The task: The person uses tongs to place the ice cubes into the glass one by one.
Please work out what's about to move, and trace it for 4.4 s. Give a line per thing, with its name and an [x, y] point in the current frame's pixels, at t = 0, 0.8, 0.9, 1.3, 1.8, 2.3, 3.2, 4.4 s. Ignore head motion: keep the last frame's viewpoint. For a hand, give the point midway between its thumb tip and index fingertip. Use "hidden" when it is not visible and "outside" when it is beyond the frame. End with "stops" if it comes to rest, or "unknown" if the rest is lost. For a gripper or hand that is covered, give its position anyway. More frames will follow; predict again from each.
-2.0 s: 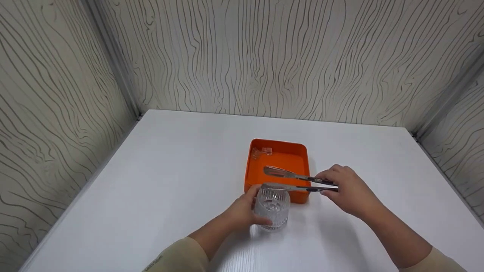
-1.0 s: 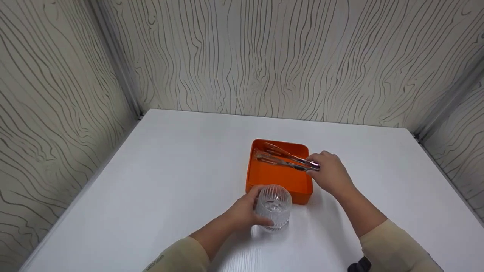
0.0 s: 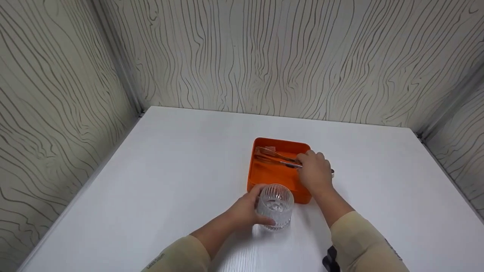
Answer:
metal tongs: [290, 162] [287, 162] [288, 162] [289, 163] [291, 164] [290, 165] [298, 162] [311, 180]
clear ice cube: [258, 154] [258, 154] [258, 154] [258, 154] [258, 154] [259, 157] [263, 152] [275, 174]
right hand: [303, 170] [300, 169] [300, 170] [301, 172] [303, 173] [302, 173] [313, 173] [333, 193]

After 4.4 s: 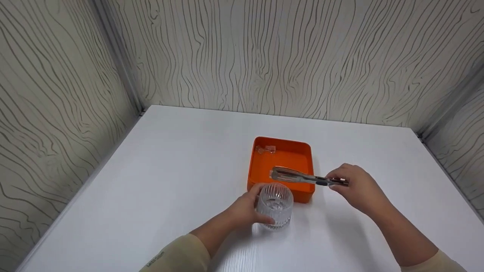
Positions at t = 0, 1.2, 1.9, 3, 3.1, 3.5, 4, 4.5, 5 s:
metal tongs: [312, 179] [312, 187] [309, 175] [304, 157] [304, 157] [302, 157] [300, 158] [298, 161] [298, 163]
clear ice cube: [275, 173] [276, 201] hidden hidden hidden hidden hidden hidden hidden
right hand: [333, 192] [334, 197] [329, 187] [320, 167] [319, 166] [317, 163] [314, 166] [311, 169] [312, 170]

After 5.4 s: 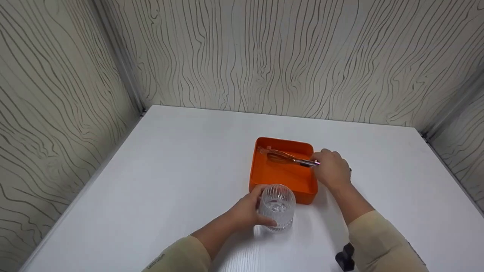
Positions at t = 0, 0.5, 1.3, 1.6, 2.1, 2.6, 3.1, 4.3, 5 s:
metal tongs: [304, 162] [314, 163] [315, 172] [316, 177] [316, 187] [316, 191] [315, 186] [304, 165] [294, 161]
clear ice cube: [271, 155] [280, 154] [279, 165] [279, 173] [279, 182] [279, 199] hidden hidden hidden
right hand: [319, 171] [330, 173] [337, 183] [339, 189] [340, 197] [339, 201] [338, 197] [323, 177] [309, 171]

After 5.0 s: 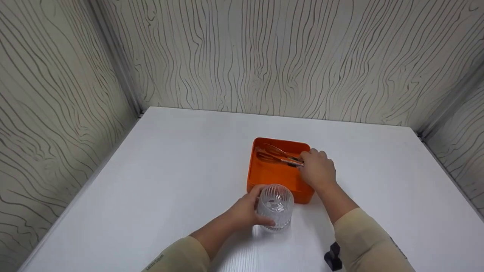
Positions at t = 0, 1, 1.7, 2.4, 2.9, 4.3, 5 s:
metal tongs: [292, 161] [287, 160] [288, 160] [292, 161] [301, 159] [305, 173] [291, 174]
clear ice cube: [260, 152] [260, 152] [260, 152] [262, 153] [268, 151] [252, 176] [252, 176]
right hand: [306, 171] [301, 169] [301, 165] [306, 170] [317, 171] [325, 184] [307, 183]

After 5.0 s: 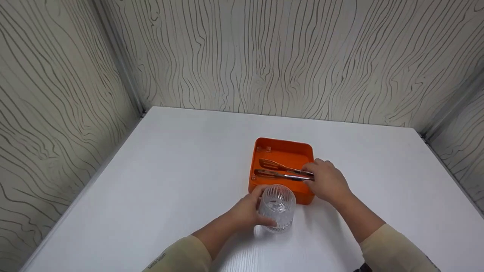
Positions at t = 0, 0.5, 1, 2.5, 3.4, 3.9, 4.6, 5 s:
metal tongs: [293, 175] [288, 177] [287, 177] [317, 182] [317, 181] [311, 171] [301, 159] [298, 157]
clear ice cube: [253, 178] [253, 178] [255, 175] [279, 181] hidden hidden hidden hidden
right hand: [309, 184] [303, 186] [302, 186] [340, 193] [340, 192] [332, 182] [317, 167] [311, 165]

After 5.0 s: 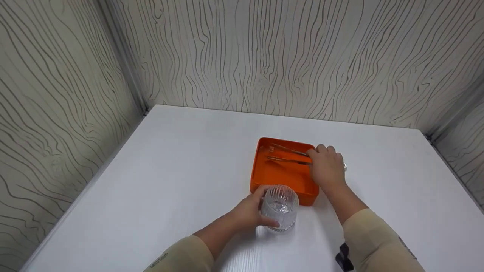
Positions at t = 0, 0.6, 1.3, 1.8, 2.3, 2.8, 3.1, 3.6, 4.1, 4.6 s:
metal tongs: [302, 158] [301, 157] [298, 160] [297, 161] [300, 162] [309, 161] [314, 162] [318, 173] [318, 188] [316, 185]
clear ice cube: [271, 149] [271, 149] [268, 152] [267, 154] [268, 154] [273, 154] [277, 156] [280, 170] [280, 188] hidden
right hand: [314, 166] [314, 165] [310, 169] [309, 171] [313, 171] [325, 171] [333, 173] [341, 184] [341, 199] [338, 194]

